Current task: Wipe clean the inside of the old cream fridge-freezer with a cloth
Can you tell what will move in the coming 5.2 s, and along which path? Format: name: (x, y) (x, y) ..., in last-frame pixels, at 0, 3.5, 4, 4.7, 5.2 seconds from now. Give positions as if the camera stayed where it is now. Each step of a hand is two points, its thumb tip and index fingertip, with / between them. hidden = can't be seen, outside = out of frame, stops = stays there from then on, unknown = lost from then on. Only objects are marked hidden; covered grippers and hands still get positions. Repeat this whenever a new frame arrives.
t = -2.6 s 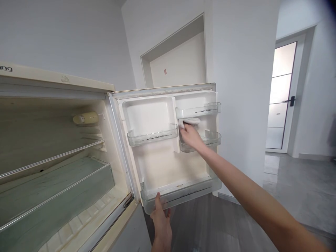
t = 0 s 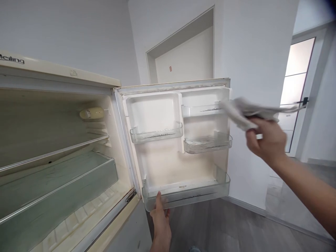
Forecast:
white cleaning cloth: (252, 113) (210, 152) (188, 158) (157, 148) (154, 151)
right hand: (252, 128)/(248, 121) (209, 150)/(213, 148) (197, 157)/(199, 155) (152, 160)/(147, 152) (146, 155)/(143, 148)

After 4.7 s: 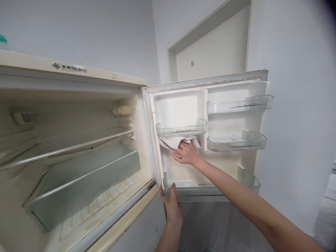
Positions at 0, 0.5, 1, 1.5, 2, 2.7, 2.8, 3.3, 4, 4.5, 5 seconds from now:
white cleaning cloth: (177, 143) (174, 146) (178, 165) (186, 148) (197, 164) (218, 156) (219, 155) (220, 166) (172, 191) (173, 190) hidden
left hand: (172, 183)/(162, 188) (171, 184)/(162, 187) (172, 184)/(162, 187) (172, 184)/(162, 187) (172, 183)/(162, 187) (173, 183)/(162, 187) (173, 183)/(162, 187) (174, 182)/(163, 187) (159, 168)/(159, 162) (164, 167)/(160, 162) (164, 167)/(159, 162)
right hand: (173, 154)/(169, 146) (166, 149)/(164, 143) (181, 175)/(173, 171) (180, 157)/(175, 148) (204, 172)/(195, 169) (222, 159)/(215, 154) (223, 157)/(218, 150) (222, 162)/(218, 159) (164, 163)/(165, 156) (172, 181)/(173, 187) unknown

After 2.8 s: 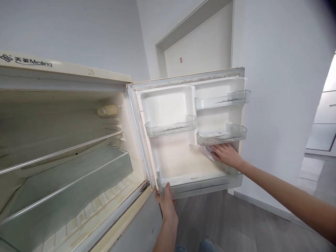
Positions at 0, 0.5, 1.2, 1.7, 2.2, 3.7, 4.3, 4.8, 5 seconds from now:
white cleaning cloth: (209, 150) (211, 161) (165, 192) (167, 191) hidden (188, 189) (223, 166) (227, 173) (221, 153)
left hand: (166, 183)/(155, 188) (167, 183)/(156, 189) (151, 170)/(150, 164) (156, 168)/(152, 164) (156, 168)/(151, 164) (155, 170)/(150, 163) stops
right hand: (213, 152)/(208, 146) (213, 158)/(209, 154) (155, 164)/(157, 157) (165, 181)/(166, 188) unknown

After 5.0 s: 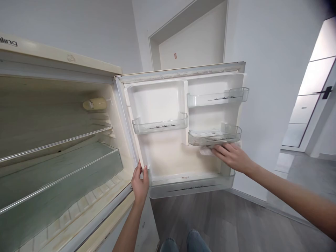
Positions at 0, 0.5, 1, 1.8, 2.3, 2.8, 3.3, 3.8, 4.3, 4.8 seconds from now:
white cleaning cloth: (210, 150) (212, 171) (207, 183) hidden hidden (212, 193) (175, 193) (181, 193) (187, 193) (229, 181)
left hand: (146, 168)/(140, 160) (146, 168)/(141, 160) (144, 169)/(140, 161) (144, 169)/(139, 161) (146, 169)/(140, 161) (145, 168)/(140, 161) (147, 168)/(141, 160) (146, 168)/(141, 159) (147, 167)/(141, 160) (150, 176)/(140, 172)
right hand: (221, 154)/(212, 153) (220, 169)/(218, 173) (205, 185)/(203, 186) unknown

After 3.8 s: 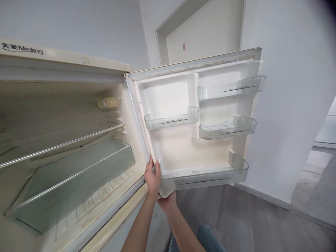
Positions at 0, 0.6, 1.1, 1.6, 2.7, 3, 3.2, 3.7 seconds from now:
white cleaning cloth: (192, 188) (198, 188) (245, 179) (249, 149) (245, 153) (269, 121) (254, 59) (146, 103)
left hand: (157, 162)/(151, 154) (157, 162)/(151, 155) (161, 170)/(151, 166) (163, 178)/(165, 176) (167, 177)/(168, 177) (167, 177)/(167, 176) (168, 179)/(167, 177) (183, 192)/(176, 179)

